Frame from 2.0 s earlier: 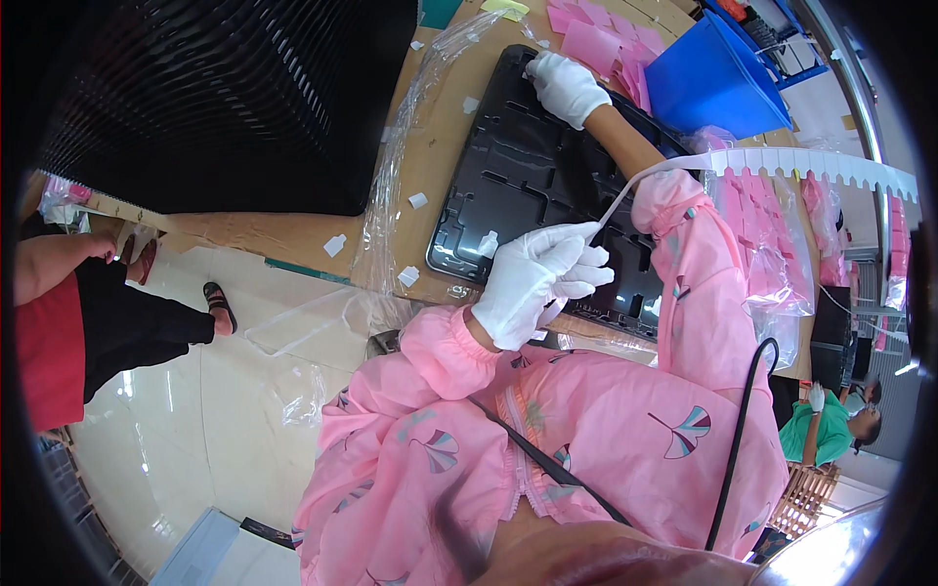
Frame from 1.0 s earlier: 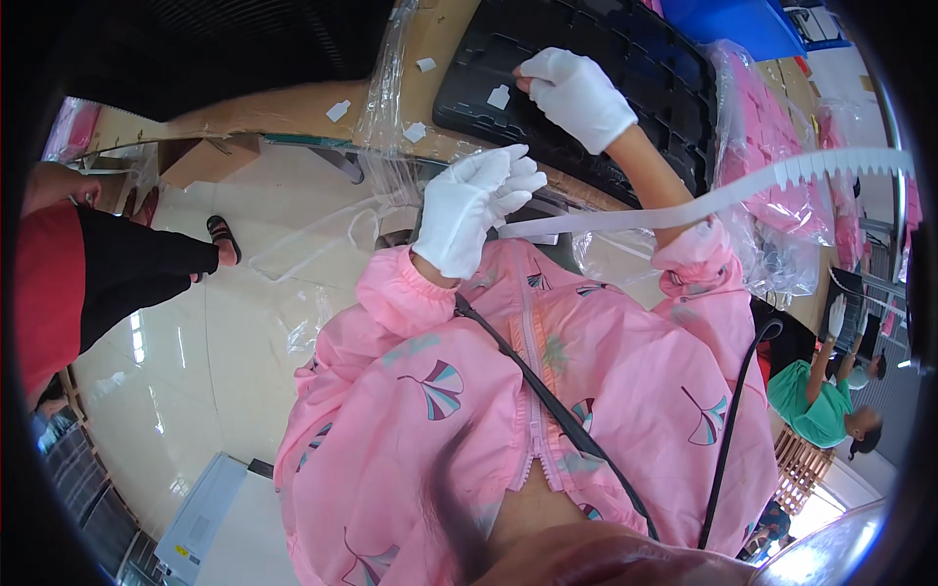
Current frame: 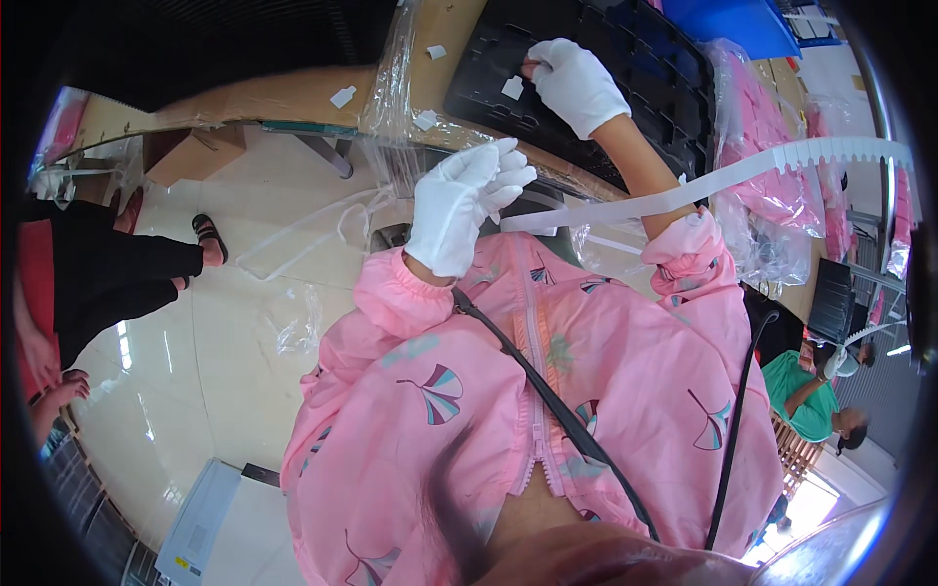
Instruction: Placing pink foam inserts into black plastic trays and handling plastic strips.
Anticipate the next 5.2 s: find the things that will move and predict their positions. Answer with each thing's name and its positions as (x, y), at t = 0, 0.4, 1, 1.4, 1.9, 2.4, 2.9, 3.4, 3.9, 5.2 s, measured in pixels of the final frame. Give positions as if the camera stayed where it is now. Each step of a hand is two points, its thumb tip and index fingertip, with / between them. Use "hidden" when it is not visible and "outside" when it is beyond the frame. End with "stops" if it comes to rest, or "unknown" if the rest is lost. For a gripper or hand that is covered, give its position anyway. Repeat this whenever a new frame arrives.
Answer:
right hand: (534, 70)/(529, 62) (533, 80)/(527, 74) (530, 81)/(527, 78) (527, 84)/(527, 80) (531, 82)/(529, 79) (531, 90)/(526, 86) (542, 99)/(535, 95) (533, 99)/(525, 94) (564, 191)/(548, 181) (673, 179)/(673, 175)

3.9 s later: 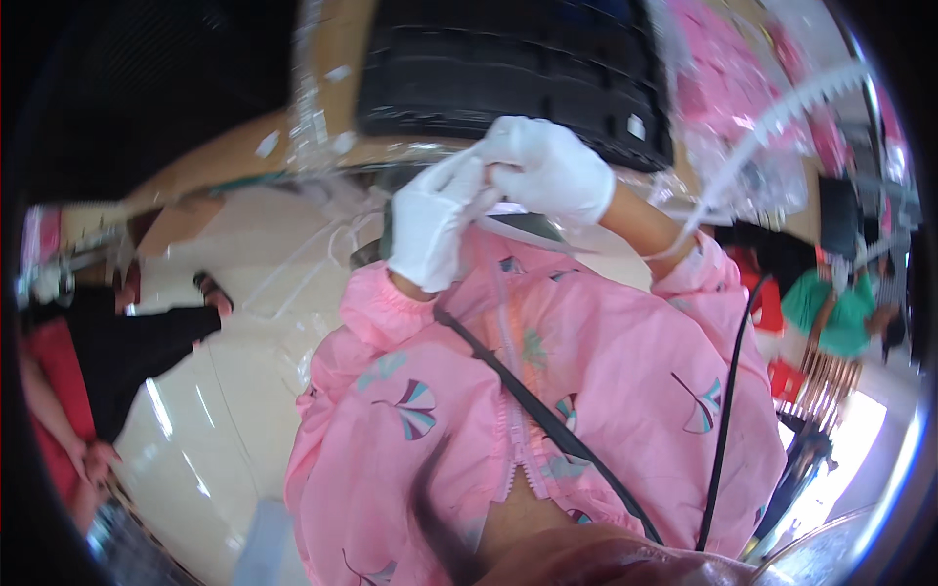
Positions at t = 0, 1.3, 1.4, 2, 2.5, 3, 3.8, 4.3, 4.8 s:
left hand: (473, 160)/(484, 148) (553, 167)/(555, 160) (553, 167)/(555, 160) (544, 173)/(547, 165) (544, 173)/(546, 166) (542, 175)/(545, 166) (655, 87)/(641, 87) unknown
right hand: (498, 173)/(481, 167) (631, 126)/(631, 122) (630, 126)/(631, 122) (634, 139)/(634, 133) (644, 131)/(638, 126) (633, 130)/(637, 129) (652, 100)/(648, 94) (739, 74)/(739, 55) (704, 45)/(702, 47)

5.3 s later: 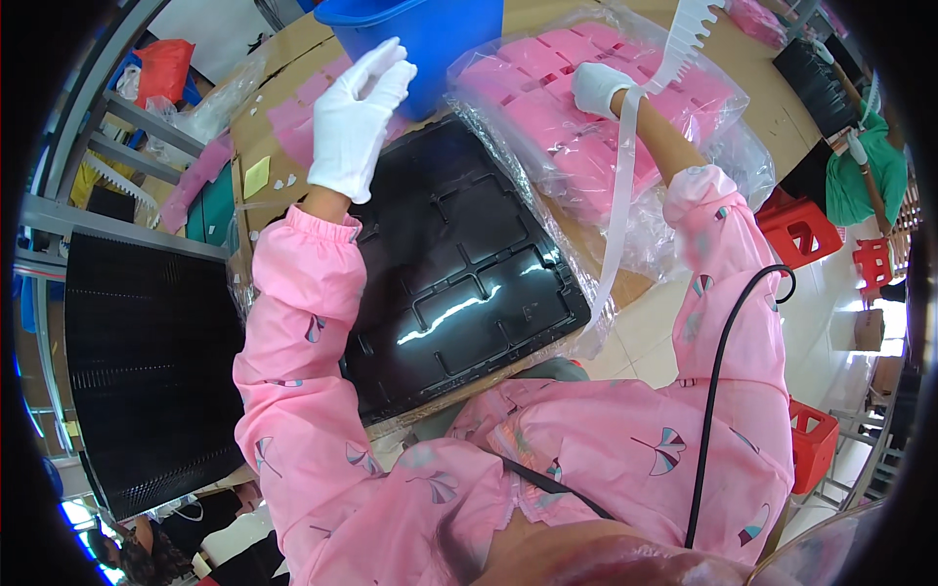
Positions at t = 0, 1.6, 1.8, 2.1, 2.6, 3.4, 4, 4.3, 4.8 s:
pink foam sheet with cross cutouts: (594, 114) (618, 133) (461, 188) (349, 281) (356, 300) (382, 313) stops
left hand: (404, 68)/(397, 44) (536, 72)/(497, 55) (440, 114)/(411, 83) (321, 254)/(294, 228) (312, 316)/(293, 291) (323, 347)/(301, 318) (329, 349)/(309, 322) (330, 348)/(308, 323) (302, 304)/(286, 273)
right hand: (585, 96)/(585, 93) (571, 5)/(564, 1) (491, 46)/(495, 47) (487, 235)/(477, 169) (496, 208)/(486, 203) (532, 270)/(523, 268) (538, 284)/(529, 283) (540, 296)/(523, 279) (462, 200)/(459, 171)

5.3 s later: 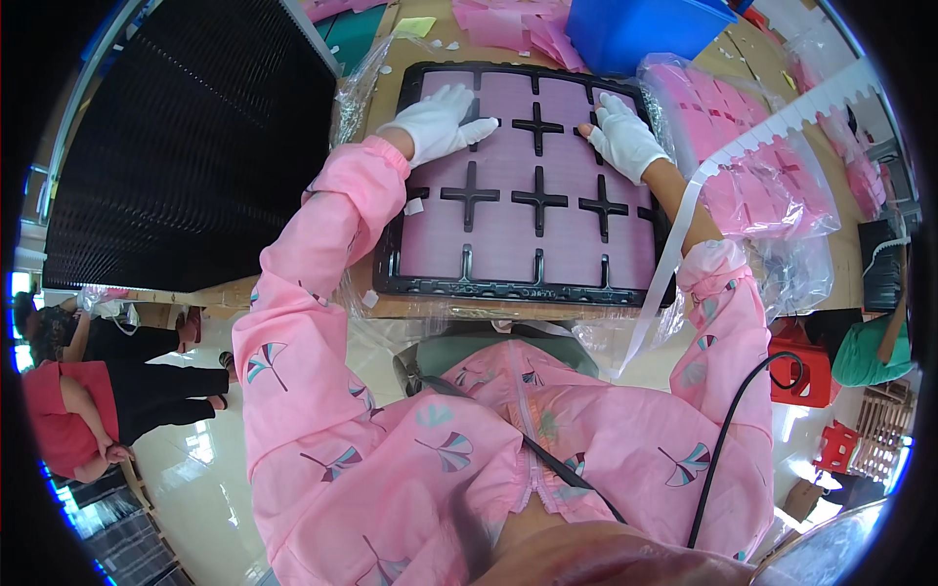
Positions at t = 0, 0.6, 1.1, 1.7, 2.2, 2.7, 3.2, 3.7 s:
small white paper tab: (413, 207) (413, 207) (413, 207) (421, 189) hidden hidden hidden hidden
left hand: (493, 129)/(466, 93) (492, 136)/(459, 90) (490, 92)/(469, 88) (421, 205)/(405, 206) (391, 181)/(382, 184) (459, 266)/(443, 205) (472, 312)/(457, 221) (452, 329)/(439, 237)
right hand: (583, 126)/(601, 111) (588, 137)/(611, 115) (596, 123)/(593, 103) (605, 142)/(611, 122) (608, 159)/(610, 142) (606, 229)/(608, 200) (604, 298)/(618, 261) (619, 318)/(632, 275)

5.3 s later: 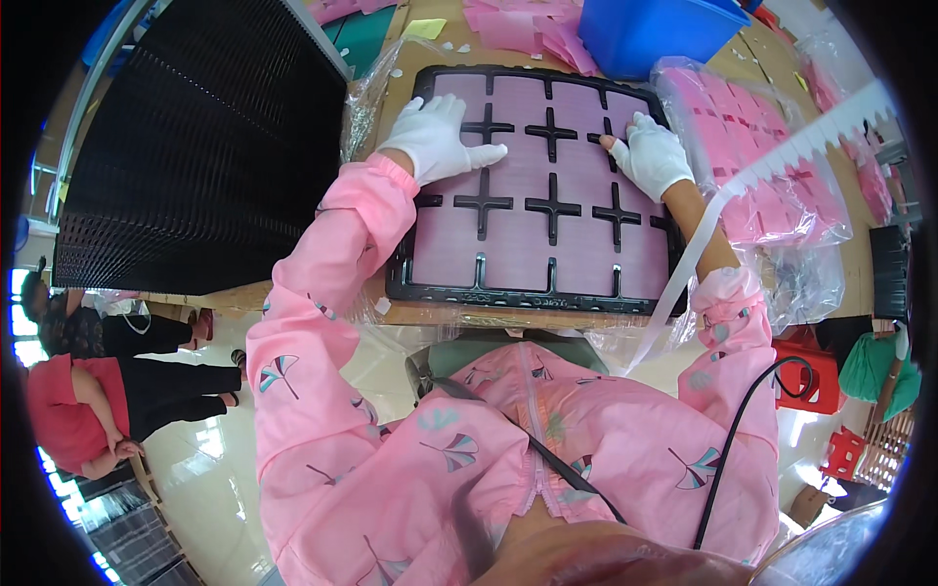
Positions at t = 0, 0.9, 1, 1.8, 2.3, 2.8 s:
left hand: (496, 150)/(456, 102) (466, 329)/(448, 251) (466, 331)/(448, 252) (472, 338)/(453, 251) (473, 324)/(451, 240) (474, 335)/(446, 248)
right hand: (607, 137)/(636, 133) (633, 312)/(642, 267) (634, 313)/(643, 268) (634, 329)/(646, 284) (628, 313)/(641, 274) (633, 321)/(645, 280)

